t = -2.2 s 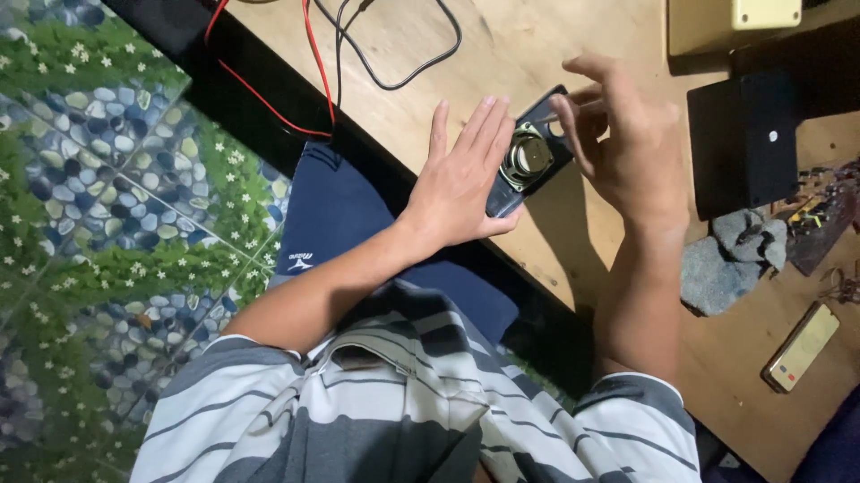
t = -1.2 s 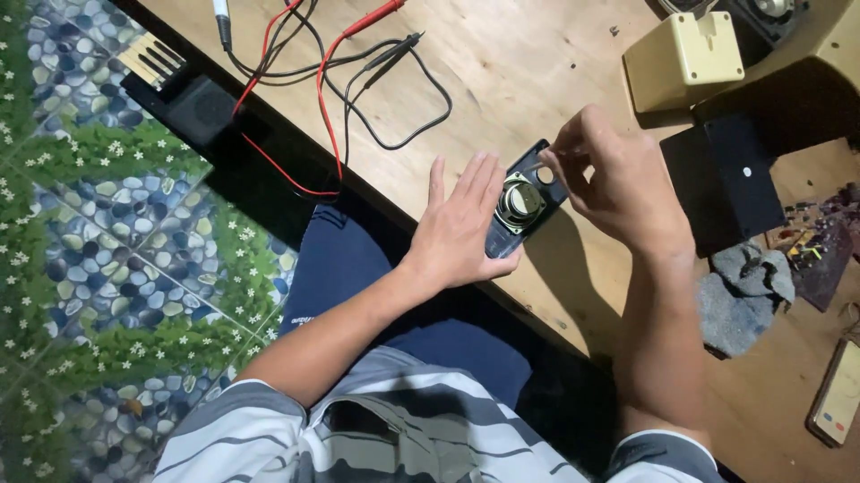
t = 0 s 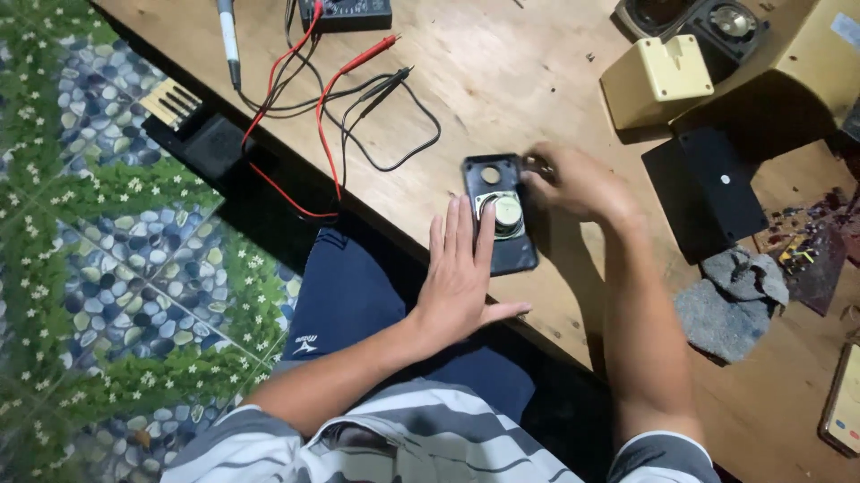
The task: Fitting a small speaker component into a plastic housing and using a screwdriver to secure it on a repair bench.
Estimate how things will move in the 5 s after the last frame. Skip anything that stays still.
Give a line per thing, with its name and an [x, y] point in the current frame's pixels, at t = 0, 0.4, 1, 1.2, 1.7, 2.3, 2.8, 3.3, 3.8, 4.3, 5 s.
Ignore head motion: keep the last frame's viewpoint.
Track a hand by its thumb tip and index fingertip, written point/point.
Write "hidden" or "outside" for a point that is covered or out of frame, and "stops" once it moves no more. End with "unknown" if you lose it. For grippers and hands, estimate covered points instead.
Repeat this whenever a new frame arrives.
black plastic housing with speaker: [500, 215] [530, 201] [520, 212] [524, 212] [536, 224] [528, 210] [527, 209] [528, 208] [523, 209] [525, 212] [522, 217]
clear-handled screwdriver: [536, 165] [551, 155] [555, 155] [559, 153] [565, 152] [568, 175] stops
left hand: [528, 310]/[490, 205] [484, 233]/[458, 148] [491, 246]/[507, 136] [504, 246]/[508, 142] [494, 253]/[515, 165] [499, 243]/[494, 170] [499, 240]/[492, 171] [498, 241]/[493, 170] [494, 241]/[490, 168] [497, 243]/[491, 170] [492, 254]/[492, 181]
right hand: [530, 176]/[529, 160] [539, 170]/[535, 152] [552, 171]/[552, 156] [556, 172]/[557, 150] [564, 169]/[565, 152] [547, 93]/[550, 89] [554, 82]/[556, 77] [557, 79]/[559, 72] [574, 76]/[576, 65] [565, 87]/[564, 85] [555, 209]/[550, 200]

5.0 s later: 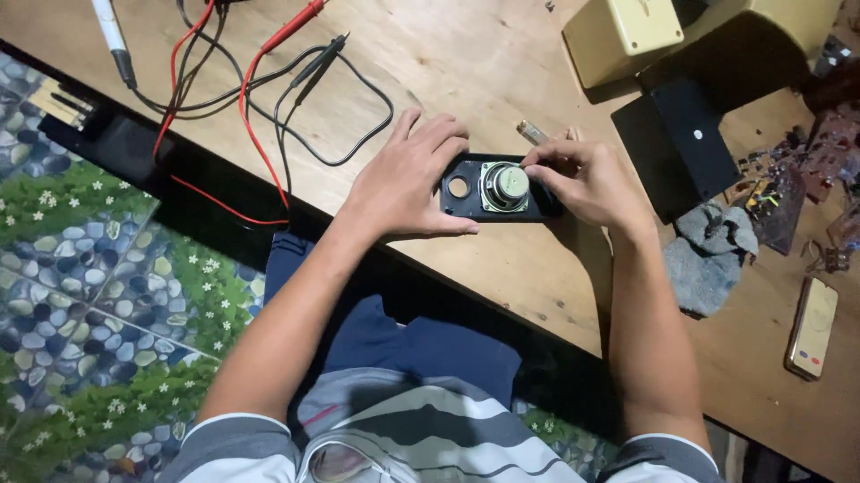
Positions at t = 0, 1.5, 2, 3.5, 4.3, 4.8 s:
right hand: [534, 174]/[529, 165] [530, 181]/[531, 178] [529, 185]/[532, 179] [527, 186]/[529, 188] [527, 188]/[532, 192] [539, 179]/[537, 182]

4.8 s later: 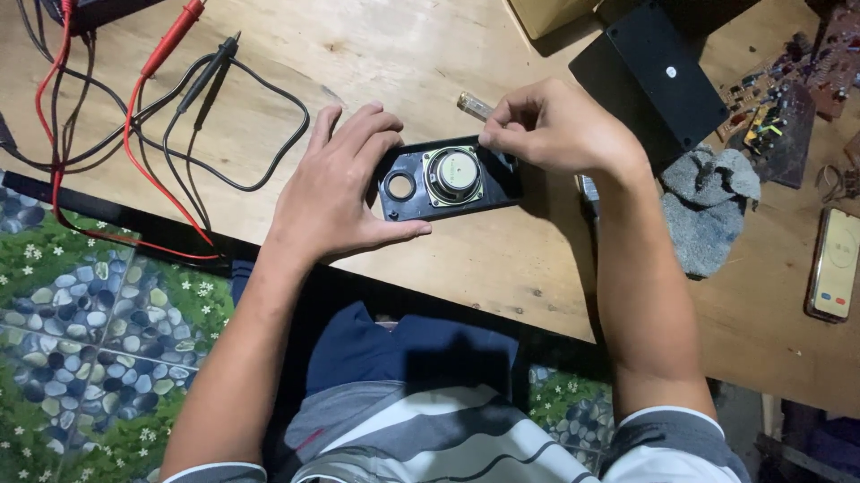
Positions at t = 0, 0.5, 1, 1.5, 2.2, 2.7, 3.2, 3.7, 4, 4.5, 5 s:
clear-handled screwdriver: [480, 109] [480, 109] [480, 109] [480, 109] [485, 116] [486, 99] [575, 81] [593, 80] [554, 97] [543, 104] [542, 106]
right hand: [490, 140]/[490, 142] [485, 149]/[482, 140] [484, 148]/[483, 141] [491, 148]/[484, 141] [502, 123]/[495, 108] [496, 109]/[493, 94] [565, 82]/[587, 31] [588, 78]/[680, 15] [545, 102]/[612, 28] [538, 106]/[593, 34] [536, 110]/[592, 37]

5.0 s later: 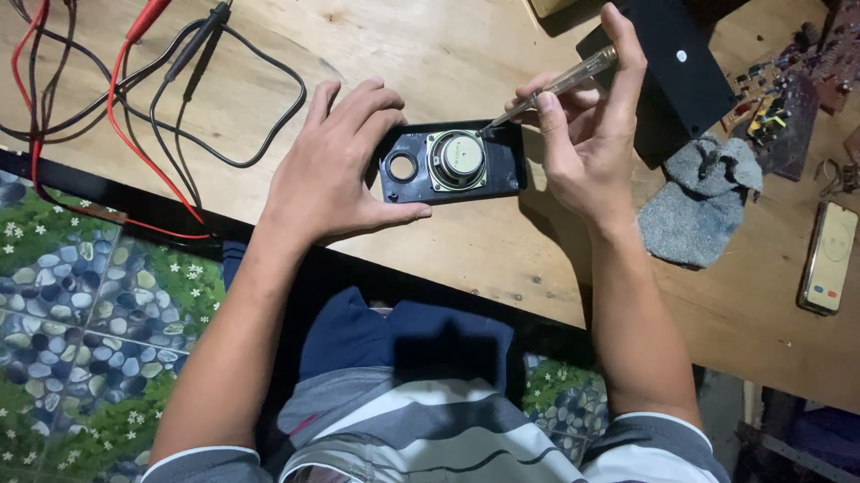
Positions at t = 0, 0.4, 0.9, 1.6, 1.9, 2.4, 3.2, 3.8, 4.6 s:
clear-handled screwdriver: [552, 90] [550, 91] [549, 91] [542, 96] [535, 98] [522, 95] [521, 94] [525, 99] [523, 102]
right hand: [545, 95]/[611, 17] [541, 96]/[606, 19] [539, 95]/[603, 19] [535, 105]/[586, 29] [531, 105]/[571, 29] [501, 105]/[541, 34] [516, 92]/[537, 27] [526, 91]/[542, 35] [513, 91]/[538, 49]

